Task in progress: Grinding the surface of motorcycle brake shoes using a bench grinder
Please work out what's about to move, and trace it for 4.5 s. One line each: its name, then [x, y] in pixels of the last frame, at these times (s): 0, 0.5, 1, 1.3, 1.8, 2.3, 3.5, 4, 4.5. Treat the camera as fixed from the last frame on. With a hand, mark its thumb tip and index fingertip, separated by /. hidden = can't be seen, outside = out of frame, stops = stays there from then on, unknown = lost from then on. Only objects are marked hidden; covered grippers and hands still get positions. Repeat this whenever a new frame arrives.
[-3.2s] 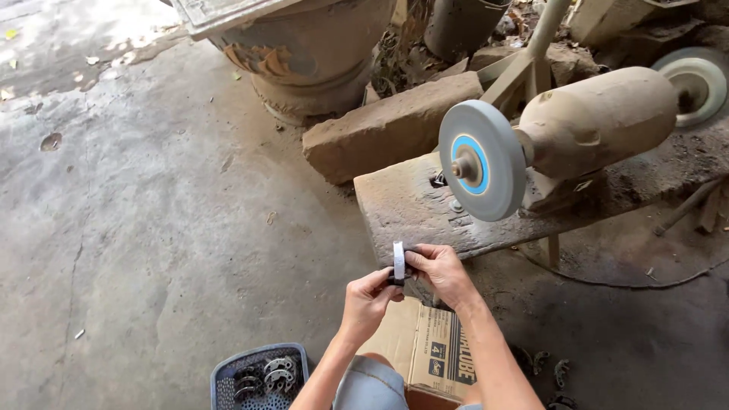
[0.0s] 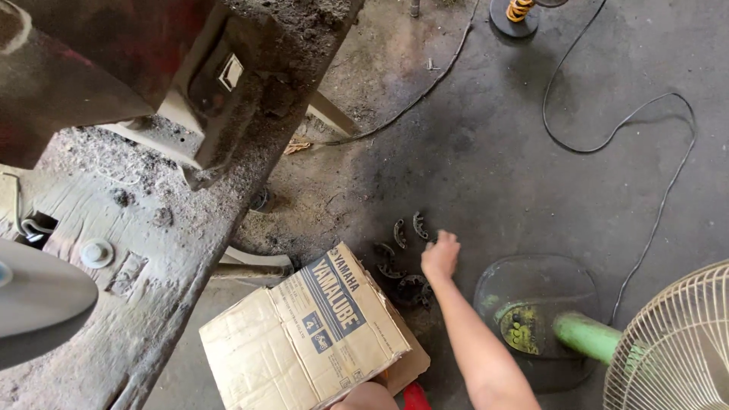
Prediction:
curved metal brake shoe: hidden [439, 261] [454, 252] [357, 230] [146, 305] [126, 297] [128, 307] [137, 309] [140, 308]
right hand: [429, 246]/[438, 235] [446, 269]/[455, 263] [456, 255]/[449, 251] [344, 251]/[355, 237] [180, 279]/[184, 265] [181, 257]/[193, 249] [170, 264]/[181, 254] [177, 263]/[188, 254] [179, 262]/[187, 254]

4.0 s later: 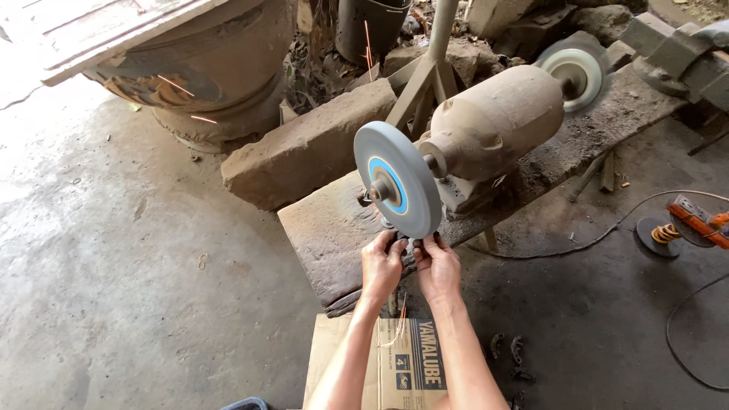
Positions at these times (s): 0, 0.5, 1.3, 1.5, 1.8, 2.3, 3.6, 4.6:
curved metal brake shoe: [408, 238] [405, 239] [399, 235] [399, 236] [397, 234] [390, 238] [407, 237] [405, 234]
left hand: [405, 240]/[405, 242] [402, 241]/[403, 241] [398, 242]/[398, 241] [400, 242]/[399, 240] [398, 242]/[397, 240] [383, 248]/[385, 242] [402, 243]/[402, 240] [400, 241]/[400, 237]
right hand: [427, 231]/[428, 232] [423, 232]/[424, 232] [419, 233]/[417, 233] [420, 233]/[418, 232] [419, 233]/[417, 232] [408, 235]/[407, 234] [424, 231]/[423, 230] [424, 232]/[424, 233]

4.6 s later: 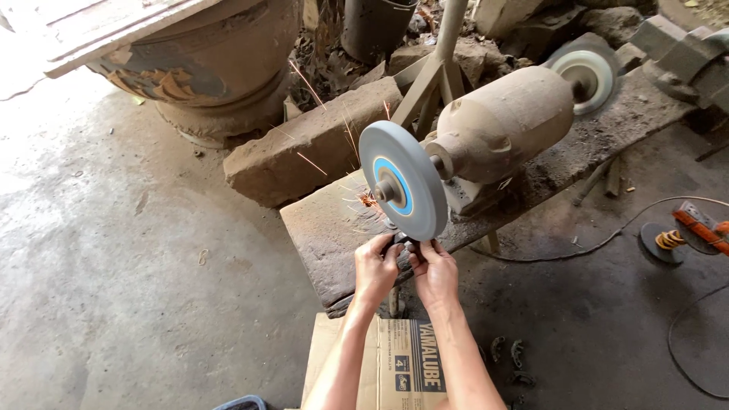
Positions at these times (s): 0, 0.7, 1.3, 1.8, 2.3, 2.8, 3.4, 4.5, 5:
left hand: [401, 245]/[401, 241] [400, 247]/[400, 248] [402, 249]/[403, 248] [394, 252]/[397, 251] [385, 259]/[386, 250] [390, 261]/[392, 254] [393, 255]/[395, 251] stops
right hand: [424, 235]/[424, 236] [423, 234]/[421, 235] [423, 233]/[424, 234] [416, 235]/[416, 234] [407, 241]/[407, 240] [404, 235]/[402, 238] [411, 234]/[410, 238] stops

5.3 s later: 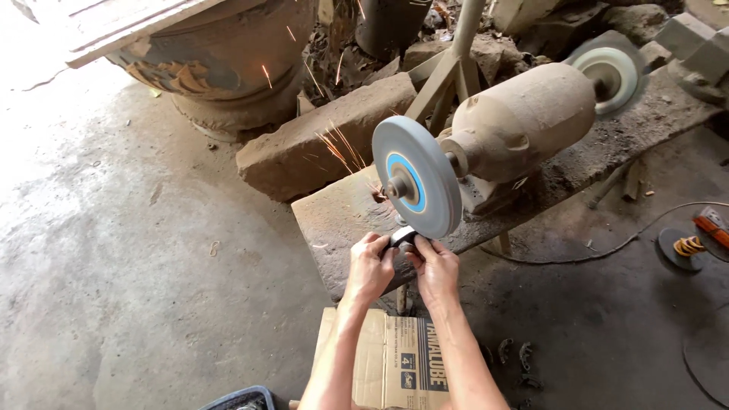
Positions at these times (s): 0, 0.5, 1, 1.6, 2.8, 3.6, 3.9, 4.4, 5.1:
left hand: [398, 250]/[397, 249] [389, 253]/[388, 254] [397, 254]/[397, 252] [394, 251]/[395, 244] [404, 249]/[403, 244] [382, 250]/[383, 250] [401, 256]/[402, 255] [400, 252]/[402, 247] [384, 254]/[384, 253]

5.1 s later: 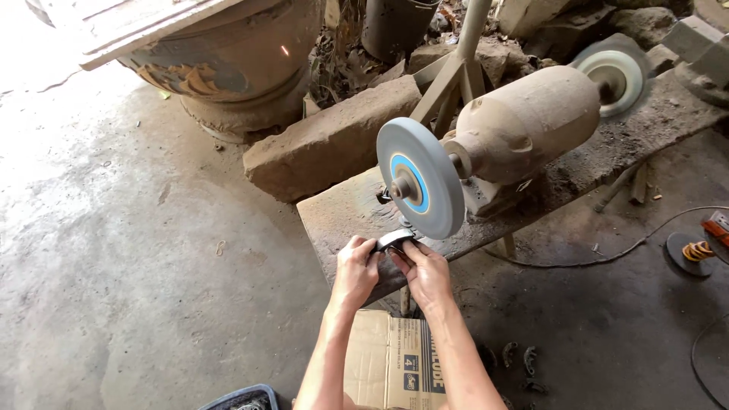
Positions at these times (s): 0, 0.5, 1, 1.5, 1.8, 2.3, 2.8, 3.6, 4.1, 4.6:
curved metal brake shoe: [394, 238] [413, 243] [414, 240] [423, 240] [404, 235] [422, 241] [424, 239] [423, 237] [420, 235] [414, 243]
left hand: [383, 254]/[382, 254] [409, 254]/[410, 258] [410, 251]/[413, 246] [418, 245]/[421, 240] [398, 249]/[398, 242] [417, 245]/[418, 241] [419, 243]/[419, 238] [412, 246]/[413, 248] [414, 245]/[417, 247] [412, 267]/[414, 264]
right hand: [408, 239]/[408, 239] [433, 235]/[434, 236] [434, 234]/[434, 238] [443, 231]/[443, 231] [420, 233]/[420, 231] [443, 234]/[443, 234] [445, 230]/[446, 232] [440, 238]/[437, 239] [436, 233]/[436, 234] [422, 239]/[422, 240]

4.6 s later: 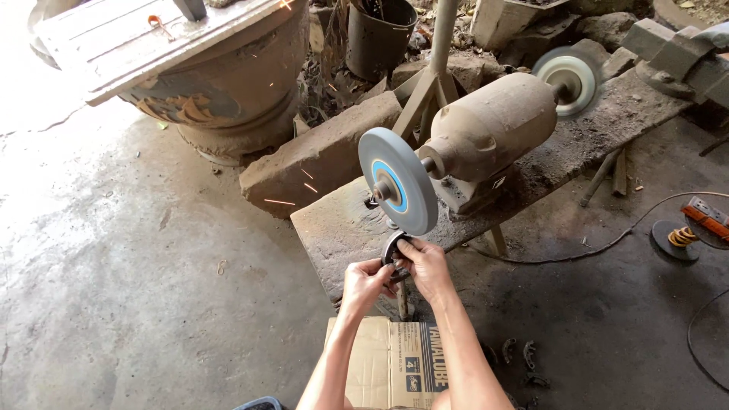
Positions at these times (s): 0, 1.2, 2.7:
curved metal brake shoe: [392, 244] [393, 234] [245, 353]
left hand: [391, 266]/[393, 264] [384, 244]/[382, 235] [259, 375]/[253, 362]
right hand: [400, 240]/[400, 241] [411, 234]/[412, 235] [354, 272]/[352, 274]

